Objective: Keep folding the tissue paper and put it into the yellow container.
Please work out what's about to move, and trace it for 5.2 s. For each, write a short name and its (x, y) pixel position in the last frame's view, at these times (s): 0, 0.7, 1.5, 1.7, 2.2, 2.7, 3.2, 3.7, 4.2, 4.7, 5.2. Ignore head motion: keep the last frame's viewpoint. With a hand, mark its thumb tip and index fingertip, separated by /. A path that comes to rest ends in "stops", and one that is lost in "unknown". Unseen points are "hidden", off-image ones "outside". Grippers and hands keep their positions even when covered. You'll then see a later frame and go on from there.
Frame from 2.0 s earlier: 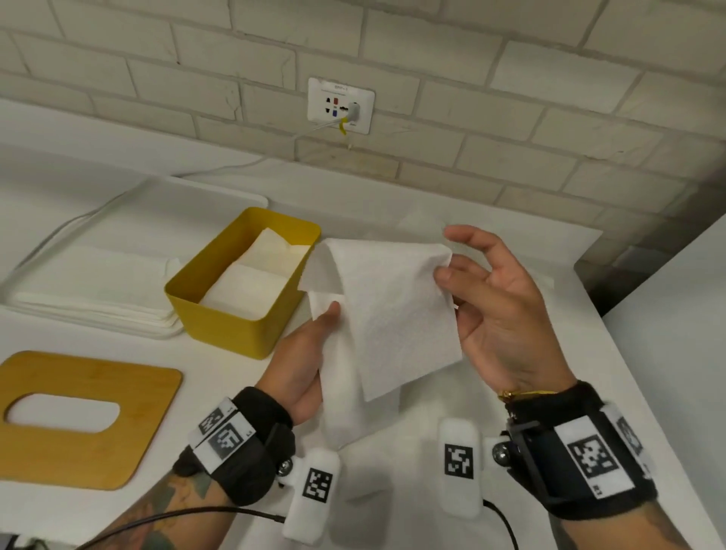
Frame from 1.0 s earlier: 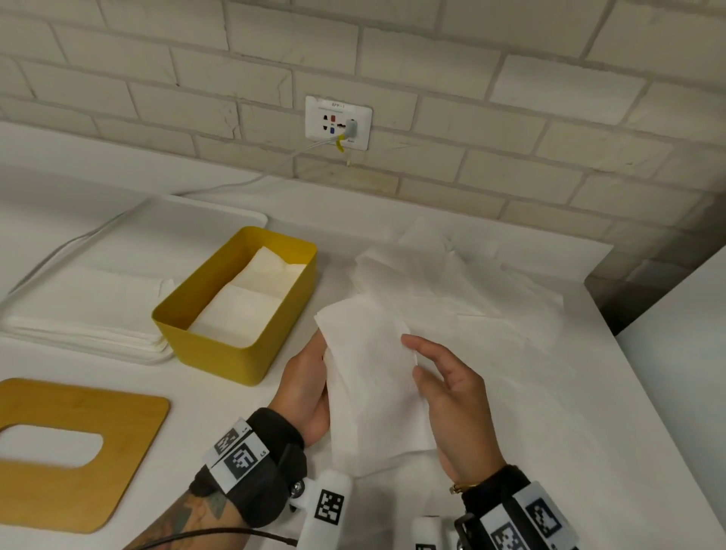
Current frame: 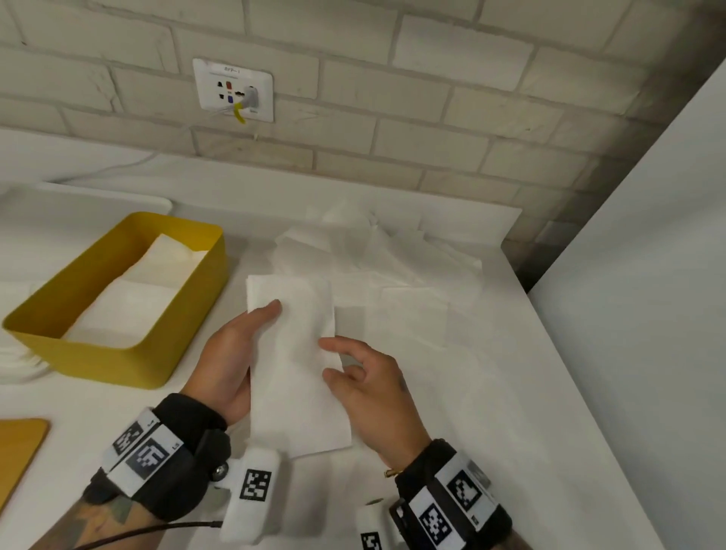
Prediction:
stack of folded white tissues: (295, 365) (252, 340) (312, 323) (311, 343) (339, 357) (321, 345) (357, 360) (338, 348) (279, 330) (268, 339) (276, 340)
white tissue sheet: hidden (343, 357) (383, 328) (359, 351) (351, 349) (403, 312) (357, 360) hidden hidden hidden hidden
white tissue sheet: hidden hidden hidden hidden hidden hidden hidden hidden (393, 382) (386, 387) (407, 381)
left hand: (281, 305)/(300, 307) (225, 286)/(240, 283) (294, 274)/(316, 277) (325, 294)/(349, 298) (321, 312)/(342, 311) (293, 286)/(324, 292) (293, 277)/(345, 288) (305, 284)/(331, 289) (247, 275)/(266, 275) (231, 287)/(249, 286) (240, 286)/(256, 286)
right hand: (327, 370)/(317, 340) (332, 323)/(334, 300) (373, 258)/(374, 253) (353, 249)/(362, 251) (370, 276)/(379, 286) (440, 282)/(429, 267) (370, 290)/(368, 292) (336, 335)/(339, 318) (436, 344)/(441, 348) (409, 347)/(425, 360) (440, 376)/(445, 338)

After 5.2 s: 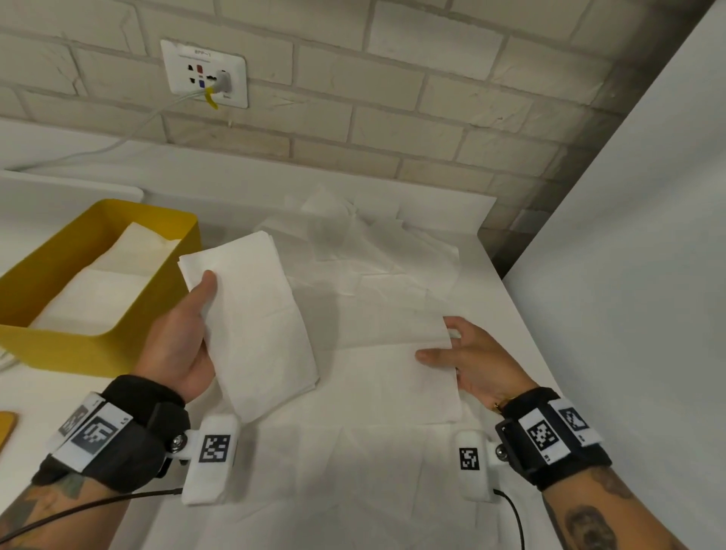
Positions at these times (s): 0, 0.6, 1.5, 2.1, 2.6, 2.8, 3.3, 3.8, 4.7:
stack of folded white tissues: (254, 325) (292, 282) (329, 333) (323, 335) (332, 343) (330, 340) (318, 320) (269, 329) (113, 272)
white tissue sheet: (386, 363) (423, 329) (361, 320) (403, 270) (335, 343) hidden hidden hidden hidden
left hand: (215, 272)/(231, 272) (275, 223)/(302, 240) (333, 299)/(346, 291) (300, 278)/(328, 287) (271, 268)/(319, 278) (294, 268)/(330, 280) (296, 261)/(320, 262) (258, 281)/(279, 271) (42, 302)/(55, 285)
right hand: (417, 357)/(422, 321) (453, 310)/(461, 306) (399, 299)/(393, 295) (440, 270)/(440, 211) (354, 319)/(363, 284) (349, 316)/(358, 284) (312, 356)/(330, 314) (280, 242)/(284, 237) (169, 221)/(165, 210)

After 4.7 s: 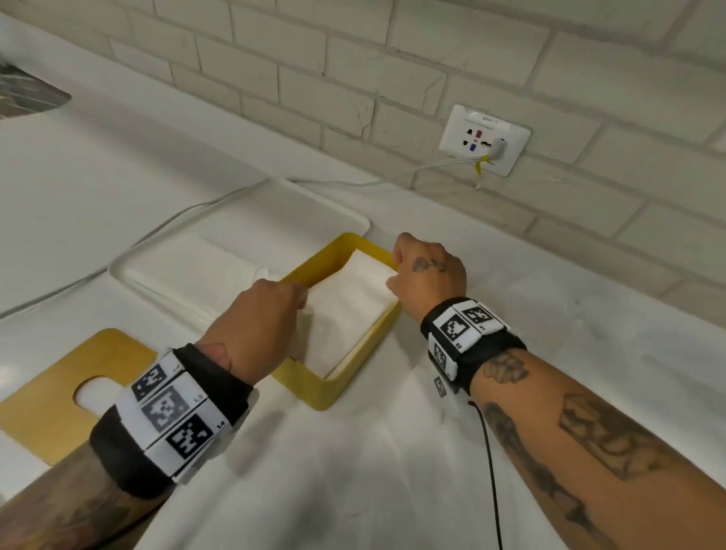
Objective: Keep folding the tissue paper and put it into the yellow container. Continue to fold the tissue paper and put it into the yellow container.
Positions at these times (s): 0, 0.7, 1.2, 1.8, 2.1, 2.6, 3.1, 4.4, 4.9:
stack of folded white tissues: hidden hidden (414, 420) (559, 422) (498, 458) (357, 451) (394, 480) (406, 480) (414, 495)
left hand: (288, 319)/(299, 304) (351, 352)/(347, 351) (350, 478)/(351, 483) (530, 490)/(498, 352) (491, 444)/(498, 422) (350, 439)/(374, 406) (390, 439)/(412, 414) (400, 437)/(423, 410) (414, 448)/(440, 430)
right hand: (397, 273)/(397, 260) (414, 278)/(412, 287) (403, 398)/(397, 396) (593, 388)/(571, 363) (575, 362)/(573, 363) outside/(527, 530) (529, 542)/(567, 518) outside outside

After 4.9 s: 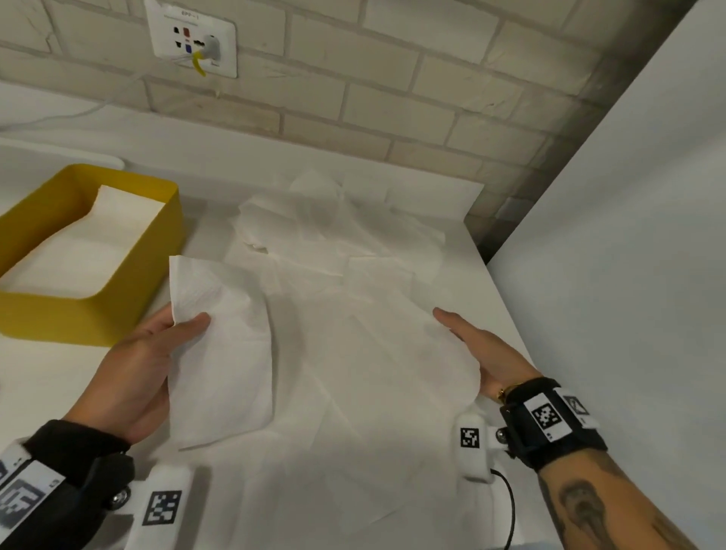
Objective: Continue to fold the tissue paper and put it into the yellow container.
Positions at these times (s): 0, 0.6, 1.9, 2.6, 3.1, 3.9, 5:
stack of folded white tissues: (221, 352) (226, 351) (280, 326) (277, 322) (237, 314) (237, 317) (287, 340)
white tissue sheet: (411, 352) (367, 373) (280, 303) hidden hidden hidden hidden
white tissue sheet: (378, 278) (378, 278) (378, 278) (378, 278) (378, 278) (403, 255) (369, 275)
left hand: (207, 318)/(225, 295) (212, 321)/(230, 297) (252, 286)/(288, 283) (255, 279)/(278, 276) (220, 271)/(236, 260) (216, 276)/(229, 262) (264, 298)/(282, 292)
right hand: (429, 315)/(421, 335) (370, 403)/(367, 385) (311, 290)/(309, 290) (291, 321)/(300, 310) (323, 347)/(331, 349) (415, 239)/(424, 235) (392, 247)/(382, 224)

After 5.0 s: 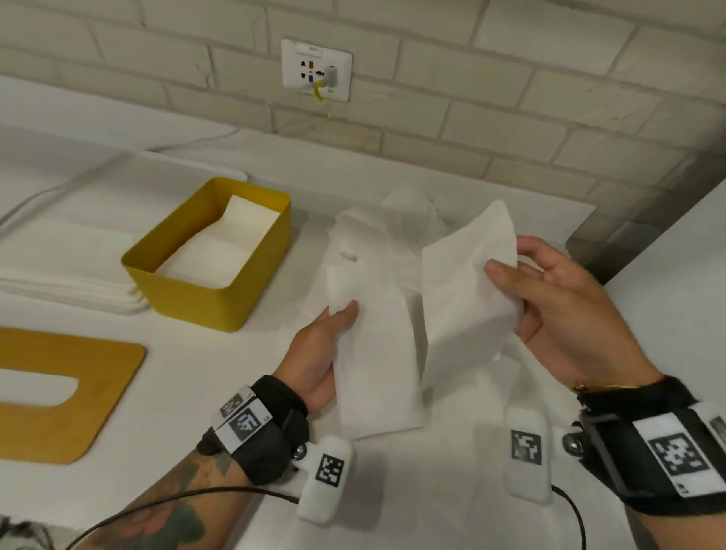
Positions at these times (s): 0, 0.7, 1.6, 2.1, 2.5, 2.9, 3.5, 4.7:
stack of folded white tissues: (374, 349) (381, 349) (357, 313) (349, 308) (354, 314) (363, 326) (366, 349) (377, 335)
white tissue sheet: (467, 295) (381, 349) hidden hidden hidden hidden hidden hidden
white tissue sheet: hidden hidden (468, 286) (459, 290) (471, 246) (487, 246) (528, 366) (443, 258)
left hand: (358, 306)/(372, 302) (338, 284)/(379, 297) (339, 272)/(356, 274) (329, 268)/(346, 268) (336, 272)/(353, 274) (347, 281)/(364, 284) (354, 301)/(366, 306) (362, 288)/(381, 289)
right hand: (498, 269)/(487, 244) (398, 326)/(398, 317) (473, 268)/(486, 260) (489, 265)/(487, 265) (497, 244)/(511, 251) (561, 217)/(540, 210) (520, 327)/(537, 344) (490, 234)/(483, 210)

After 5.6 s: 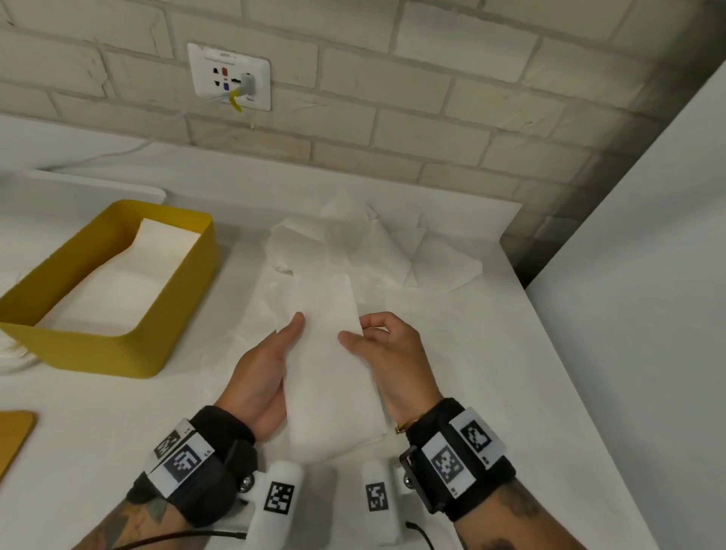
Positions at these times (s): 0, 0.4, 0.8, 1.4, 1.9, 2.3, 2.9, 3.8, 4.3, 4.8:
stack of folded white tissues: (329, 365) (310, 353) (303, 357) (310, 345) (293, 349) (300, 356) (302, 358) (308, 360) (314, 347) (331, 364)
white tissue sheet: hidden (442, 358) (456, 350) (497, 263) (483, 340) (454, 407) (465, 404) (415, 394) (426, 306) (333, 364)
left hand: (302, 315)/(331, 320) (287, 307)/(307, 309) (278, 312)/(297, 314) (283, 299)/(302, 301) (269, 304)/(288, 305) (278, 311)/(296, 311) (280, 312)/(296, 311) (281, 314)/(300, 314) (286, 301)/(308, 302) (267, 292)/(326, 298)
right hand: (340, 336)/(353, 325) (458, 325)/(458, 317) (471, 335)/(480, 331) (528, 205)/(537, 186) (511, 299)/(509, 295) (496, 408)/(510, 387) (507, 397)/(504, 383) (426, 391)/(457, 397) (455, 291)/(462, 282) (339, 325)/(354, 299)

